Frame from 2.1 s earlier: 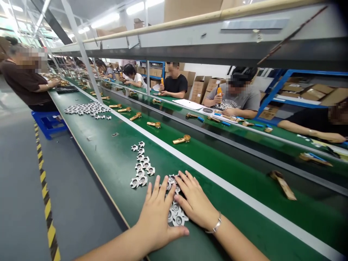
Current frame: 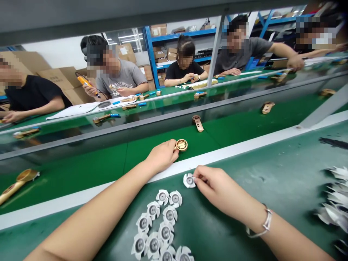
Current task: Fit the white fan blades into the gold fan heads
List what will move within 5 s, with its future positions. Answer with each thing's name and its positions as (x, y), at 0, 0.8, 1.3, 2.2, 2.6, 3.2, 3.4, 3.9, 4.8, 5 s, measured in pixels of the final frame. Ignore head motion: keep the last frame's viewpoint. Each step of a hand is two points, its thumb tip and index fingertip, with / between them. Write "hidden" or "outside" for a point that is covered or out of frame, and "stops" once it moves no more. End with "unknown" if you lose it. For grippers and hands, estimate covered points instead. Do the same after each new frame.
gold fan housing: (180, 146) (199, 159) (200, 160) (131, 164) (87, 166) stops
gold fan housing: (198, 123) (198, 123) (198, 123) (198, 123) (164, 131) (173, 143) (196, 152) (203, 157) (161, 140) (157, 141)
white fan blade: (189, 181) (206, 164) (205, 166) hidden hidden hidden hidden hidden hidden hidden
white fan blade: (175, 199) (175, 199) (175, 199) (175, 199) (175, 199) (191, 177) (202, 165) (210, 162) hidden hidden
left hand: (178, 151)/(177, 149) (202, 168)/(204, 147) (195, 170)/(201, 147) (151, 137)/(140, 128) (172, 142)/(167, 141) (169, 143)/(169, 140) (191, 154)/(200, 144) (186, 160)/(202, 144) (162, 144)/(166, 132) (162, 145)/(157, 133)
right hand: (199, 180)/(197, 186) (211, 164)/(212, 164) (210, 163)/(214, 159) (195, 183)/(190, 186) (188, 194)/(171, 185) (197, 175)/(195, 179) (208, 163)/(208, 163) (215, 159)/(219, 159) (189, 197)/(183, 198) (178, 213)/(169, 215)

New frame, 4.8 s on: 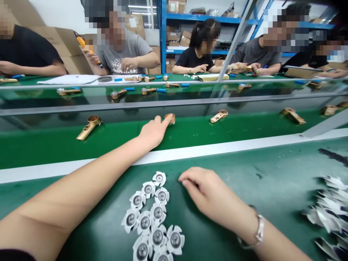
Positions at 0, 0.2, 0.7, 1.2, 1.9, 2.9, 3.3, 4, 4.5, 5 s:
gold fan housing: (169, 119) (164, 121) (80, 131) stops
gold fan housing: (219, 116) (219, 116) (220, 113) (192, 120) (212, 146) (203, 153) (202, 152) (207, 143) (184, 133) (161, 124)
gold fan housing: (294, 115) (294, 115) (294, 115) (294, 115) (294, 115) (294, 115) (294, 115) (294, 115) (294, 115) (238, 117)
white fan blade: (162, 196) (162, 196) (182, 171) (185, 163) (211, 152) (210, 159) (211, 152) (202, 147) hidden hidden
white fan blade: (159, 178) (159, 178) (159, 178) (159, 178) (159, 178) (159, 178) (159, 178) (159, 178) (159, 178) (168, 180)
left hand: (164, 128)/(170, 116) (164, 129)/(160, 116) (217, 124)/(214, 116) (185, 124)/(181, 129) (194, 158)/(204, 141) (188, 170)/(198, 152) (198, 171)/(203, 160) (192, 139)/(190, 146) (158, 125)/(149, 111) (251, 128)/(242, 121)
right hand: (187, 181)/(181, 181) (174, 195)/(164, 195) (193, 170)/(189, 175) (196, 166)/(196, 170) (221, 148)/(220, 150) (217, 154)/(224, 145) (222, 158)/(226, 143) (217, 147)/(217, 131) (188, 223)/(172, 230) (179, 238)/(171, 235)

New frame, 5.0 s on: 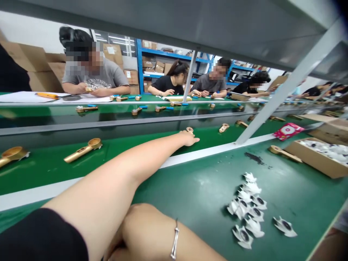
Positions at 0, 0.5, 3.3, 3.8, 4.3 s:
gold fan housing: (190, 132) (162, 134) hidden hidden (15, 159)
white fan blade: (111, 203) (128, 200) hidden hidden hidden
white fan blade: hidden hidden (233, 164) (223, 164) (193, 160)
left hand: (199, 140)/(194, 135) (161, 137)/(158, 135) (210, 190)/(218, 167) (224, 166)/(221, 168) (195, 164)/(192, 157)
right hand: (113, 260)/outside (140, 193)/(135, 198) (253, 171)/(245, 158) (272, 149)/(266, 151) (263, 144)/(267, 148)

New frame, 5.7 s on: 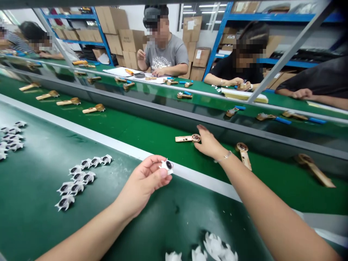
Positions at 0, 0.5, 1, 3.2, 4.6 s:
gold fan housing: (188, 138) (203, 177) (199, 180) (175, 147) (175, 147)
gold fan housing: (244, 154) (244, 154) (244, 154) (244, 154) (172, 128)
white fan blade: (167, 167) (161, 174) (166, 184) hidden hidden
white fan blade: hidden hidden hidden (188, 223) (160, 185)
left hand: (167, 169)/(166, 163) (168, 184)/(167, 167) (172, 195)/(173, 177) (196, 243)/(194, 213) (164, 209)/(166, 172)
right hand: (197, 142)/(195, 129) (181, 192)/(182, 169) (179, 197)/(178, 171) (341, 260)/outside (165, 138)/(169, 137)

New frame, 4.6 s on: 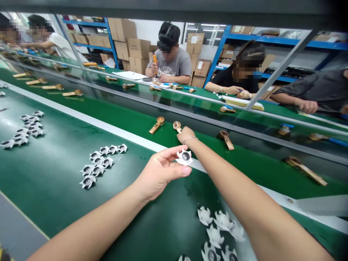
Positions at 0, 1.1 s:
gold fan housing: (178, 128) (193, 161)
left hand: (190, 171)/(187, 149) (189, 165)/(189, 159)
right hand: (175, 133)/(178, 132) (200, 175)/(197, 172)

